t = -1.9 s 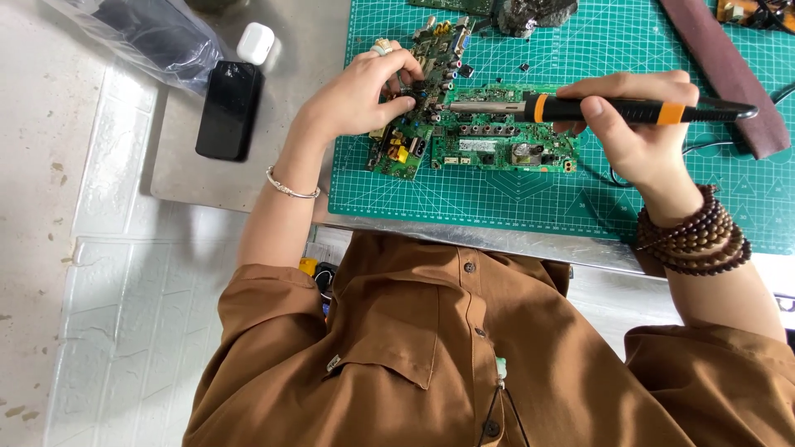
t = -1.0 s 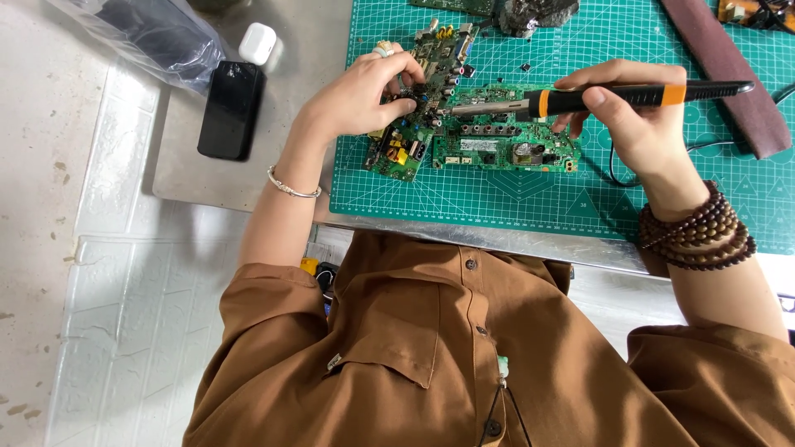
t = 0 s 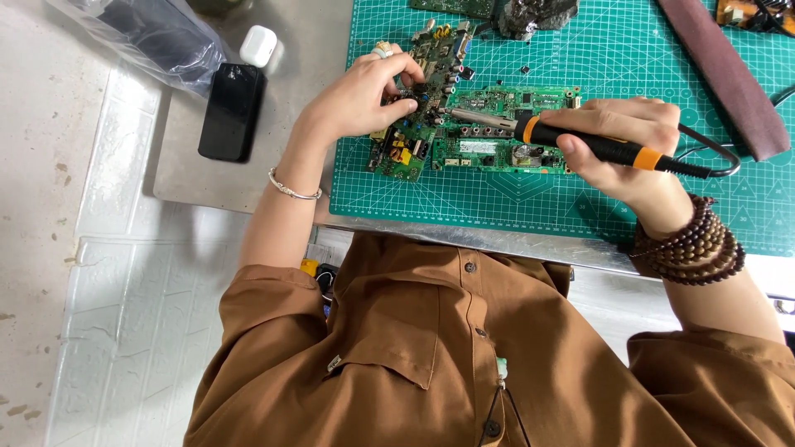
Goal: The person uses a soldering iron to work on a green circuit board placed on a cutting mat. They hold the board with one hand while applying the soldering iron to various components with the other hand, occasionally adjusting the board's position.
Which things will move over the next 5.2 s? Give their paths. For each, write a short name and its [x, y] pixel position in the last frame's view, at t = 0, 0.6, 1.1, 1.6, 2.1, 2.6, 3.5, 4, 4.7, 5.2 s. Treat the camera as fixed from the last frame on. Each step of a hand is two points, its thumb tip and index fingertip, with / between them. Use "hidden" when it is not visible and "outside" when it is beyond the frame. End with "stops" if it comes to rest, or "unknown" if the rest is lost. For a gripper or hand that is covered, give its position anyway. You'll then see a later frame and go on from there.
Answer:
black and orange soldering iron: [565, 139] [572, 120] [572, 119] [576, 117] [595, 98] [589, 104] [587, 99] [598, 92] [587, 93] [606, 84]
right hand: [559, 133]/[546, 120] [572, 110]/[555, 99] [571, 110]/[554, 102] [578, 107]/[556, 102] [602, 83]/[577, 82] [592, 88]/[567, 90] [590, 83]/[567, 86] [602, 79]/[579, 77] [588, 80]/[563, 78] [612, 64]/[587, 70]

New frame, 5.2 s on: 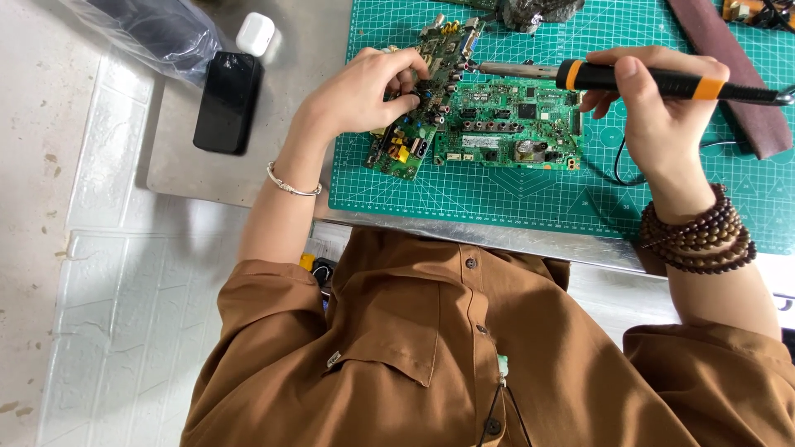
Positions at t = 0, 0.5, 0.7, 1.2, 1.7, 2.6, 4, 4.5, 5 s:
black and orange soldering iron: [614, 78] [613, 110] [609, 230] [567, 386] [567, 394] [548, 385] hidden hidden [551, 347]
right hand: [622, 58]/[594, 63] [627, 93]/[634, 47] [612, 240]/[642, 259] [602, 382]/[600, 378] [590, 390]/[589, 377] [556, 351]/[567, 368] unknown

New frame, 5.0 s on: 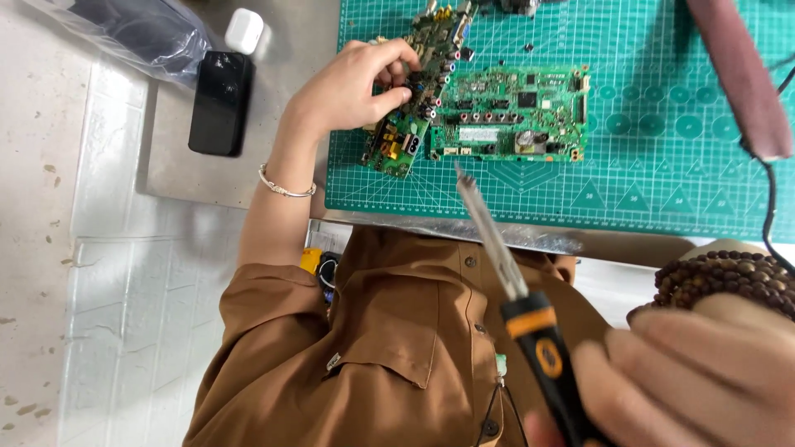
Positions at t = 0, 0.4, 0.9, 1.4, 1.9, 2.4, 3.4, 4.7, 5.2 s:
black and orange soldering iron: [547, 354] [688, 66] [694, 49] [698, 36] [672, 42] [663, 51] [660, 54] [637, 53] [606, 53]
green circuit board with yellow components: [417, 91] [415, 90] [414, 88] [403, 85] [395, 87] stops
left hand: [408, 94]/[415, 72] [405, 92]/[414, 72] [408, 91]/[416, 71] [398, 87]/[405, 69] [389, 76]/[395, 68] [399, 72]/[389, 72] [405, 83]/[388, 72] [411, 79]/[392, 75] [410, 79]/[391, 75]
right hand: [648, 381]/[667, 326] [685, 86]/[674, 36] outside outside/[722, 25] outside/[675, 23] [677, 9]/[665, 29] [672, 12]/[660, 34] [664, 14]/[653, 25] [613, 20]/[618, 28]

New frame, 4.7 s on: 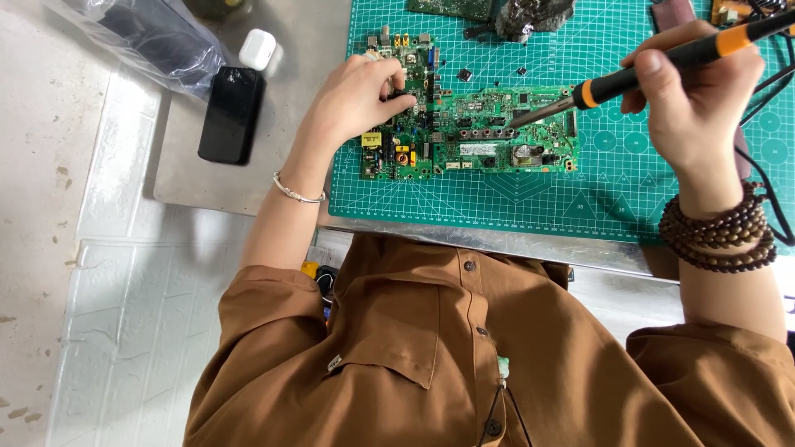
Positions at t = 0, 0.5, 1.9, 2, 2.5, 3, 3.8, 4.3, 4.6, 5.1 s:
black and orange soldering iron: [621, 81] [593, 80] [575, 69] [575, 69] [564, 74] [559, 75] [552, 79] [540, 86] [546, 85] [568, 72]
right hand: [643, 47]/[635, 57] [599, 51]/[603, 58] [548, 75]/[549, 71] [546, 77]/[546, 71] [535, 81]/[539, 74] [530, 86]/[533, 78] [521, 91]/[525, 78] [510, 101]/[512, 87] [514, 98]/[518, 85] [541, 78]/[538, 74]

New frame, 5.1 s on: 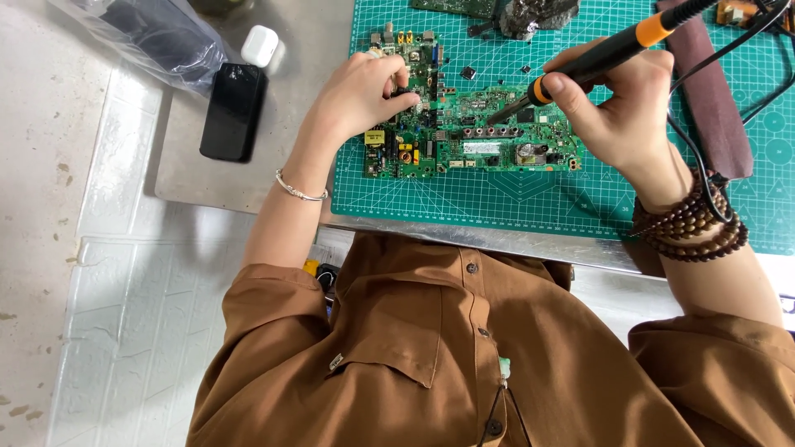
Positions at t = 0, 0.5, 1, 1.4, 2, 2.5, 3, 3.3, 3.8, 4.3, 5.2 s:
black and orange soldering iron: [576, 70] [558, 79] [572, 72] [587, 65] [576, 67] [578, 65] [577, 69] [578, 69] [610, 55] [704, 51] [647, 81]
right hand: [549, 76]/[546, 72] [530, 89]/[534, 81] [547, 75]/[546, 76] [563, 66]/[561, 70] [552, 70]/[551, 80] [552, 70]/[552, 75] [542, 79]/[543, 78] [545, 76]/[546, 80] [577, 53]/[574, 62] [699, 24]/[702, 38] [627, 57]/[633, 79]

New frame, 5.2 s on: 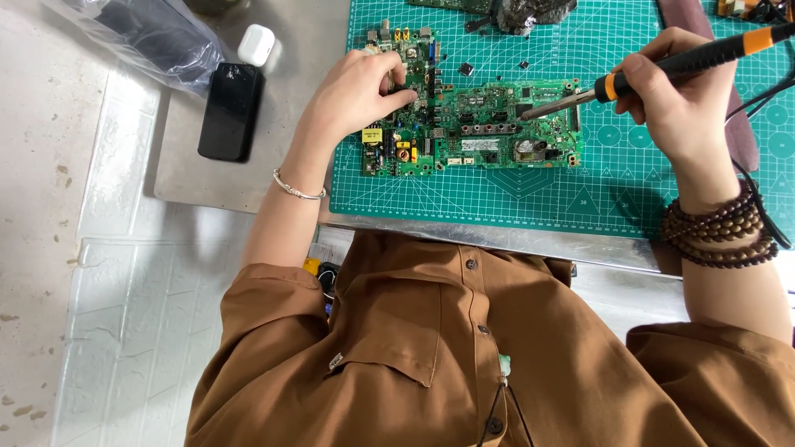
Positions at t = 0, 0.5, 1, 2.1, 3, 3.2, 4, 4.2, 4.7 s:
black and orange soldering iron: [646, 76] [648, 79] [643, 79] [636, 84] [630, 86] [630, 87] [632, 86] [632, 83] [640, 83]
right hand: [625, 52]/[632, 74] [627, 54]/[629, 75] [626, 59]/[626, 76] [610, 64]/[608, 80] [605, 67]/[606, 81] [605, 68]/[604, 81] [612, 62]/[607, 78] [608, 63]/[606, 77] [613, 68]/[610, 83]

